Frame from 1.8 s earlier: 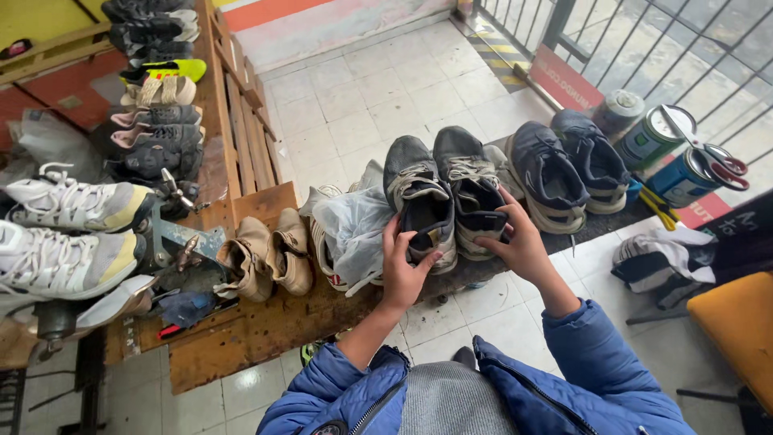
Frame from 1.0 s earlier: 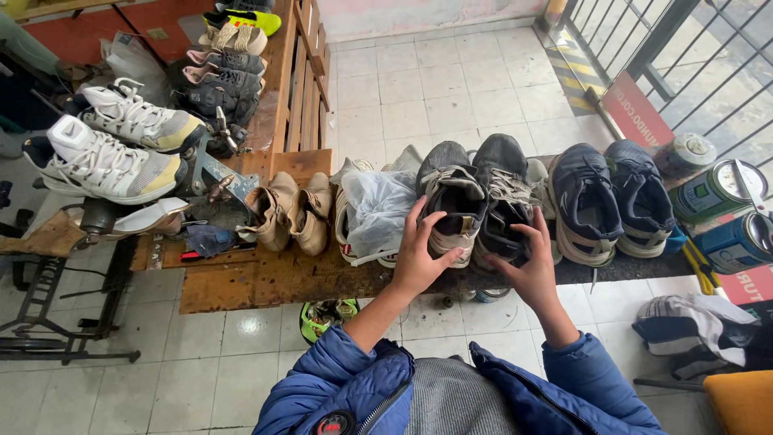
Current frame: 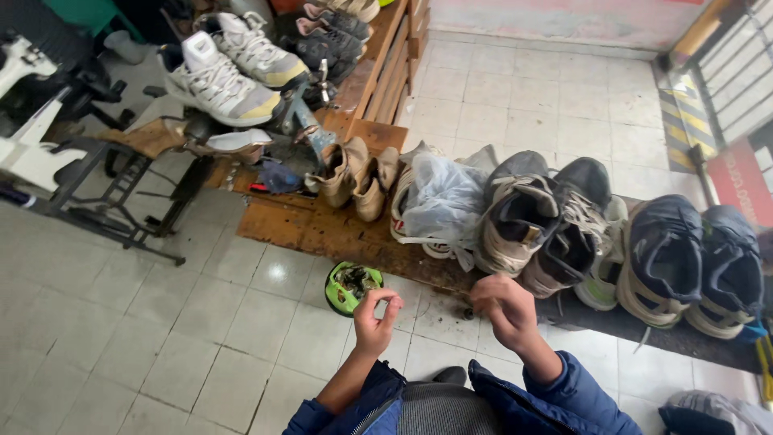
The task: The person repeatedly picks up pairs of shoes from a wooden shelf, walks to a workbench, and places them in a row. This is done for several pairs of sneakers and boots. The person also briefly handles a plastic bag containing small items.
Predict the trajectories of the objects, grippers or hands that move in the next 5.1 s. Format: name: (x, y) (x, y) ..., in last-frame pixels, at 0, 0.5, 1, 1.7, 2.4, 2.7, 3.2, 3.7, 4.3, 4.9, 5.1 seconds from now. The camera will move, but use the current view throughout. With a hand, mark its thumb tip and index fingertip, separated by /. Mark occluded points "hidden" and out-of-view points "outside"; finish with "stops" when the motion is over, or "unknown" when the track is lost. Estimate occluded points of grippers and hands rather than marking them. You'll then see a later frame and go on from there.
left hand: (398, 298)/(398, 297) (248, 371)/(255, 379) (157, 405)/(167, 412) (64, 268)/(70, 282) (48, 158)/(42, 172) (81, 118)/(72, 129) (145, 39)/(143, 54) outside/(154, 0) outside outside outside
right hand: (485, 295)/(474, 295) (307, 342)/(297, 352) (180, 382)/(176, 389) (95, 249)/(96, 249) (60, 138)/(59, 139) (92, 102)/(93, 104) (160, 24)/(159, 28) outside outside outside outside

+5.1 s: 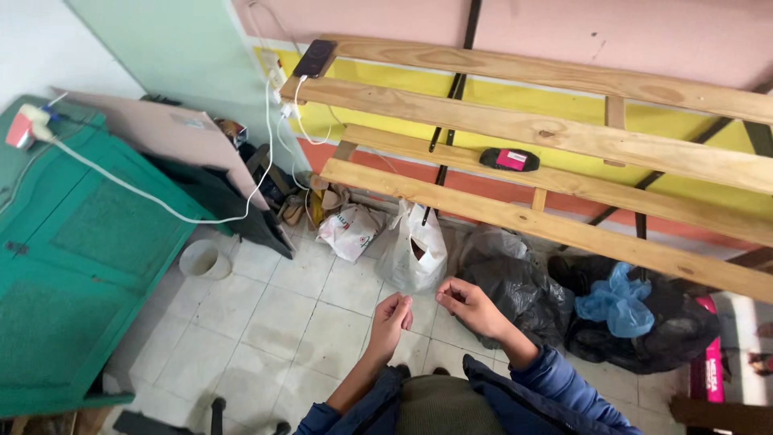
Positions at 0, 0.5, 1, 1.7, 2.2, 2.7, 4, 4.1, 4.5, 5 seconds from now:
left hand: (409, 297)/(403, 319) (411, 282)/(411, 308) (517, 327)/(499, 344) outside outside outside outside outside outside outside
right hand: (437, 296)/(440, 303) (458, 302)/(458, 309) (557, 364)/(552, 373) outside outside outside outside outside outside outside

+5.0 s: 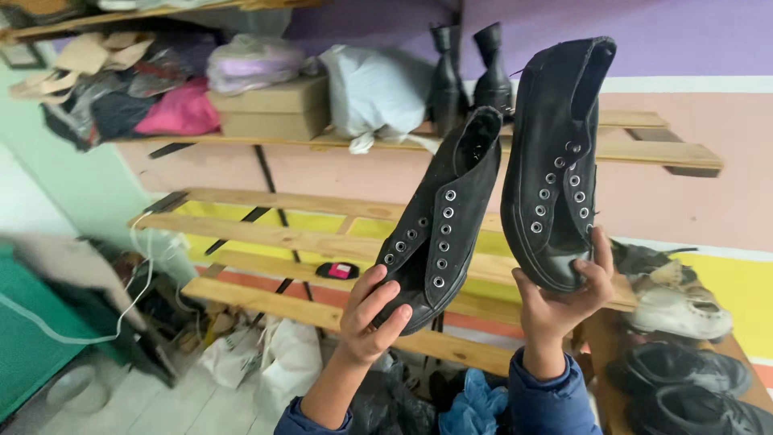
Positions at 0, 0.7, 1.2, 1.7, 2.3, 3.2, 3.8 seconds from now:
black laceless canvas sneaker: (437, 230) (128, 360) (41, 390) outside outside outside outside
black laceless canvas sneaker: (556, 169) (233, 300) (120, 334) (65, 359) outside outside outside
left hand: (405, 306)/(405, 313) outside outside outside outside outside outside
right hand: (519, 269)/(579, 269) (260, 375)/(284, 345) (167, 376)/(174, 348) (111, 386)/(119, 359) outside outside outside

